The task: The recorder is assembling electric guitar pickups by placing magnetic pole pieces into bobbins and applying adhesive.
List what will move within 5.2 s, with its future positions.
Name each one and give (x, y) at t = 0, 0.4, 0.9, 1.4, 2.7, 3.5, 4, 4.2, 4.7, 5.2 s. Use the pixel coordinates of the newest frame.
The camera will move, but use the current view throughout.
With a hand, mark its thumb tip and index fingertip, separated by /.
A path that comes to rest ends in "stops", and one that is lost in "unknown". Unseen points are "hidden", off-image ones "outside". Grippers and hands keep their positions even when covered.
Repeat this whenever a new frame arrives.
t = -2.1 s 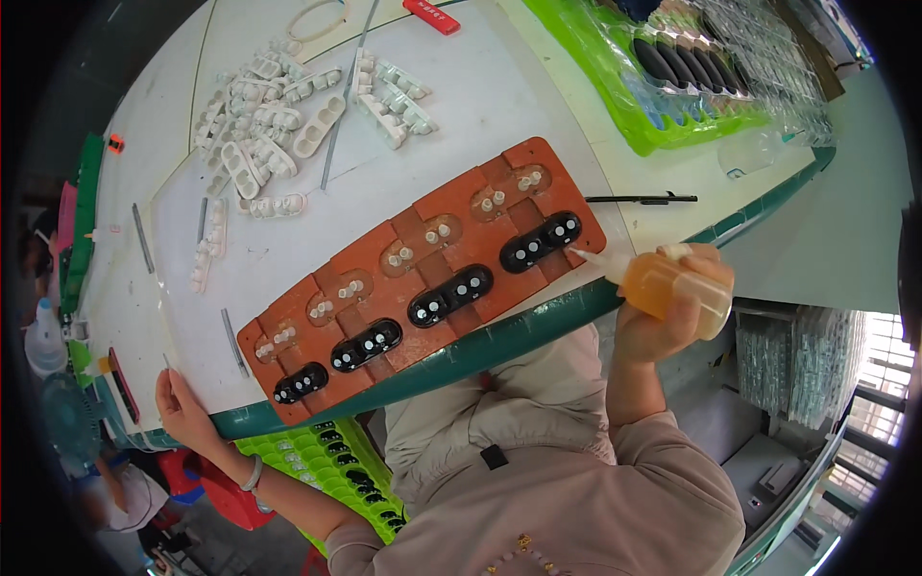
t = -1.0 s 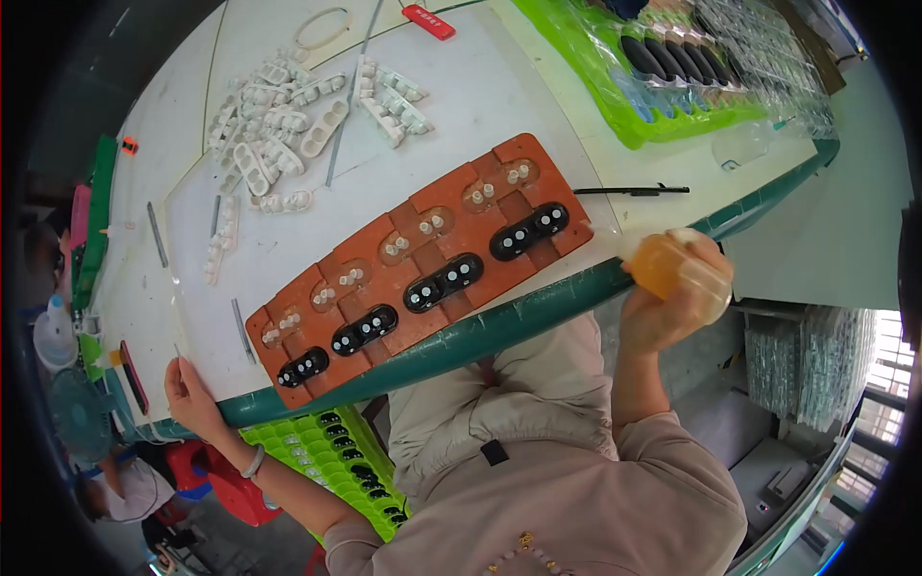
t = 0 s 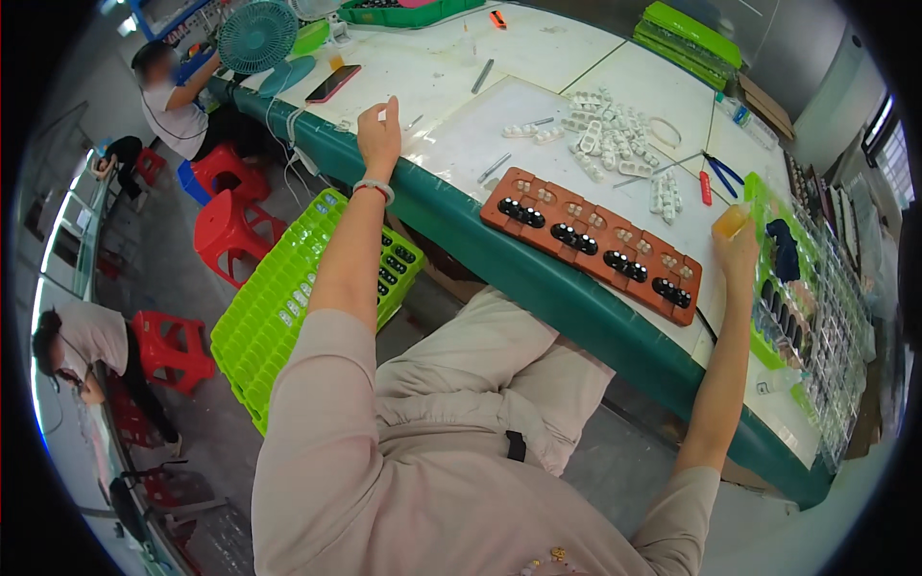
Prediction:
black pickup bobbin: (521, 213) (521, 213) (517, 218) (496, 216) (295, 391) (289, 416) stops
black pickup bobbin: (671, 292) (671, 292) (667, 294) (675, 293) (343, 327) (322, 355) (337, 345) (337, 345) (336, 348) hidden
left hand: (400, 105)/(390, 111) (463, 152)/(456, 134) (506, 225)/(514, 207) (522, 231)/(539, 226) (297, 400)/(293, 391) (291, 419)/(284, 422) (291, 405)/(279, 405) (326, 365)/(313, 365) (331, 369)/(322, 362) (326, 344)/(320, 341)
right hand: (718, 229)/(742, 219) (711, 233)/(728, 210) (669, 310)/(670, 273) (683, 311)/(682, 274) (347, 338)/(352, 315) (327, 365)/(327, 349) (330, 320)/(333, 319) (343, 333)/(353, 330) (345, 350)/(349, 344) (400, 336)/(400, 321)

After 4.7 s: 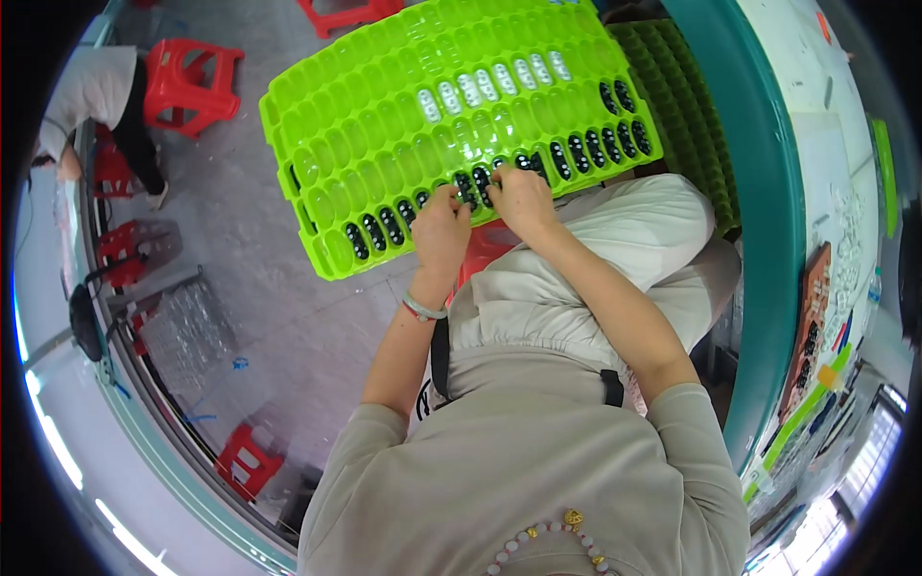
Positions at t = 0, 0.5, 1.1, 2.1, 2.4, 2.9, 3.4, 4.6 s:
black pickup bobbin: hidden hidden (809, 344) (383, 121) (336, 251) (339, 250) (343, 249) hidden
black pickup bobbin: hidden hidden (801, 369) (683, 264) (588, 156) (595, 102) stops
left hand: (462, 208)/(454, 194) (493, 187)/(485, 178) (793, 337)/(800, 323) (375, 146)/(352, 134) (344, 261)/(334, 260) (350, 267)/(335, 265) (430, 233)/(417, 220) unknown
right hand: (490, 190)/(498, 183) (636, 268)/(647, 250) (790, 383)/(807, 366) (677, 281)/(685, 256) (579, 171)/(586, 155) (593, 114)/(605, 109) (665, 172)/(623, 173) (767, 459)/(774, 444)

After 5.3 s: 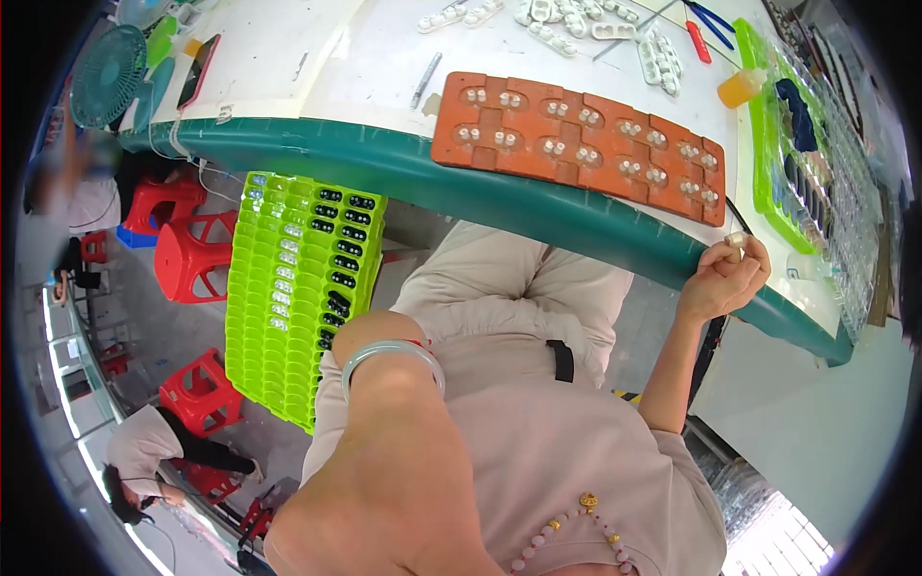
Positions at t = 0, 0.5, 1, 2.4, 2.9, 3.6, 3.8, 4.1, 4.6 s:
white pickup bobbin: (441, 19) (441, 19) (438, 25) (503, 106) stops
white pickup bobbin: (552, 39) (552, 39) (564, 45) (577, 118) stops
white pickup bobbin: hidden hidden hidden (626, 54) (657, 139) (644, 142) stops
white pickup bobbin: hidden (547, 6) (547, 6) (547, 6) (547, 6) (547, 6) (552, 6) (613, 48) (751, 163)
white pickup bobbin: (483, 12) (483, 12) (483, 12) (483, 12) (503, 15) (493, 47) (491, 44) (501, 57) (507, 37)
left hand: outside/(402, 571) (435, 34)/(420, 14) (445, 42)/(435, 29) (497, 137)/(519, 81) (513, 30)/(524, 2) (482, 63)/(490, 32) (482, 63)/(493, 31) (479, 62)/(493, 41) (504, 52)/(509, 31)
right hand: (758, 264)/(752, 239) (699, 164)/(715, 148) (577, 71)/(582, 53) (640, 73)/(635, 54) (679, 166)/(669, 140) (664, 130)/(656, 90) (549, 60)/(554, 33) (629, 81)/(622, 43) (750, 182)/(753, 140)

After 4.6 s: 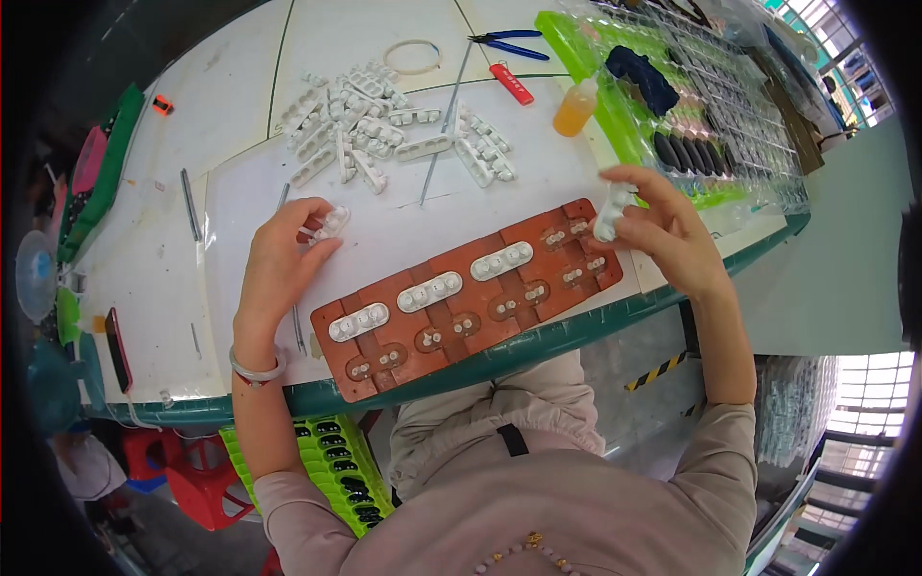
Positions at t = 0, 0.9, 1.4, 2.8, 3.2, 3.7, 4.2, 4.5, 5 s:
white pickup bobbin: (612, 210) (564, 231) stops
white pickup bobbin: (329, 225) (385, 362) hidden (375, 361) stops
white pickup bobbin: (493, 158) (482, 145) (473, 197) (582, 268) stops
white pickup bobbin: (474, 163) (469, 163) (460, 219) (446, 228) (391, 215) (398, 211) (439, 326) (452, 327) (447, 330)
white pickup bobbin: hidden hidden (468, 195) (481, 199) (488, 184) (489, 192) (518, 314) (512, 300) (519, 299)
left hand: (334, 242)/(326, 217) (379, 378)/(379, 359) (432, 315)/(407, 260) (412, 235)/(439, 217) (381, 225)/(400, 209) (396, 225)/(392, 190) (430, 346)/(436, 322) (447, 351)/(452, 324) (233, 287)/(248, 290)
right hand: (621, 226)/(604, 175) (483, 162)/(498, 140) (511, 220)/(498, 210) (583, 229)/(577, 209) (506, 190)/(500, 181) (510, 194)/(492, 175) (549, 318)/(535, 297) (543, 310)/(532, 286) (660, 218)/(667, 180)

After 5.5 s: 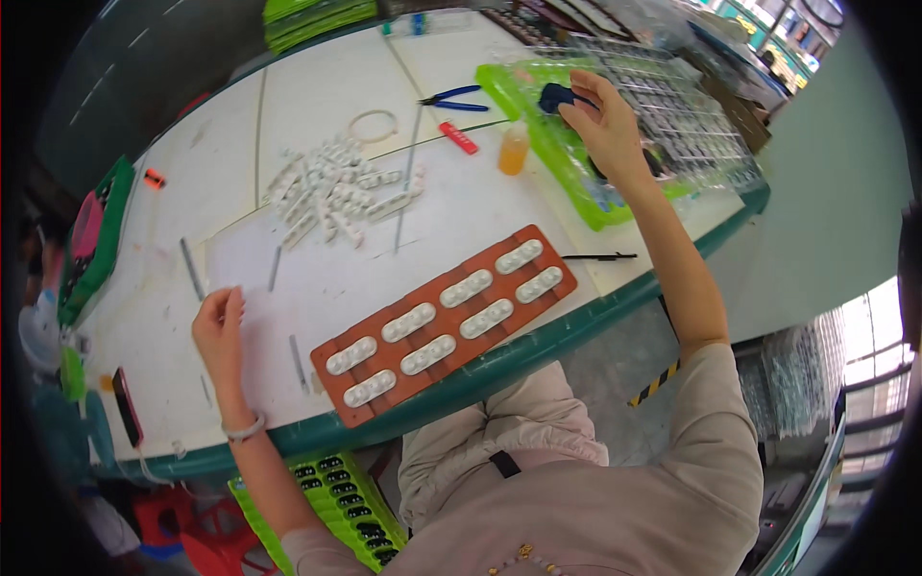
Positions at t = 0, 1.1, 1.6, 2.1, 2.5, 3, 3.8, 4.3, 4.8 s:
clear glue bottle with green needle tip: hidden (689, 217) (579, 192) (529, 214) (447, 286) (406, 303) (425, 298) (416, 304) (423, 301)
long stack of metal magnet rods: (192, 269) (192, 269) (192, 269) (192, 269) (192, 269) (206, 264) (229, 255) stops
short stack of metal magnet rods: (274, 268) (274, 268) (274, 268) (274, 268) (274, 268) (274, 268) (274, 268) (274, 268) (282, 288)
left hand: (235, 294)/(235, 295) (242, 298)/(240, 294) (243, 296)/(240, 290) (151, 329)/(131, 322) (320, 378)/(299, 341) (503, 523)/(524, 491) (243, 285)/(232, 268) (250, 278)/(241, 262) (292, 295)/(282, 276)
right hand: (563, 113)/(577, 74) (708, 225)/(661, 191) (583, 219)/(567, 164) (563, 195)/(512, 184) (429, 299)/(452, 238) (392, 325)/(409, 255) (411, 319)/(422, 263) (398, 324)/(423, 263) (406, 320)/(430, 264)

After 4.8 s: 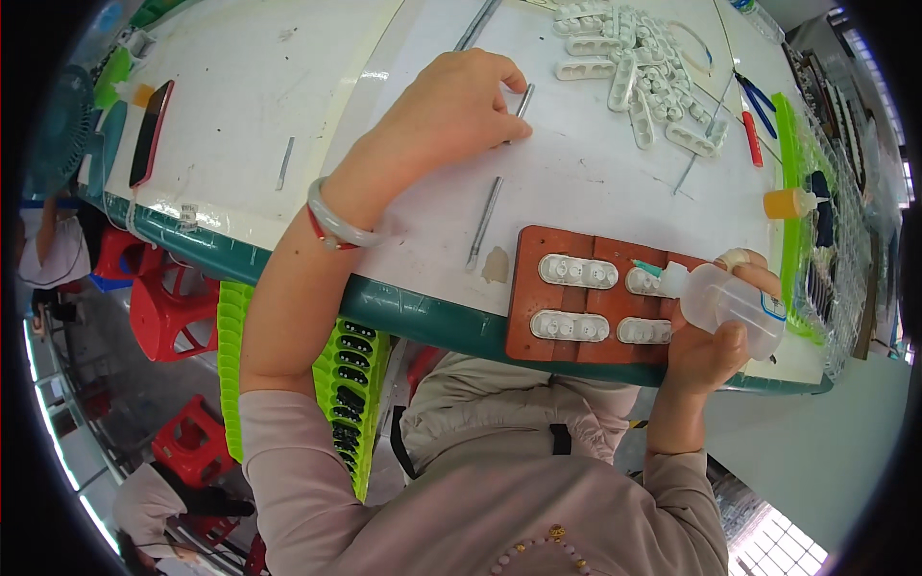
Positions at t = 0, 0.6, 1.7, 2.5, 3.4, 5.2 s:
clear glue bottle with green needle tip: (729, 307) (727, 308) (704, 332) (682, 309) (682, 331) (693, 350)
short stack of metal magnet rods: (520, 109) (519, 115) (494, 140) stops
left hand: (519, 125)/(516, 93) (506, 141)/(526, 96) (499, 74)/(519, 67) (504, 91)/(523, 84) (500, 92)/(520, 77) (502, 94)/(512, 80)
right hand: (734, 331)/(734, 263) (732, 334)/(741, 264) (692, 365)/(720, 281) (649, 329)/(691, 267) (640, 373)/(696, 293) (643, 383)/(711, 321)

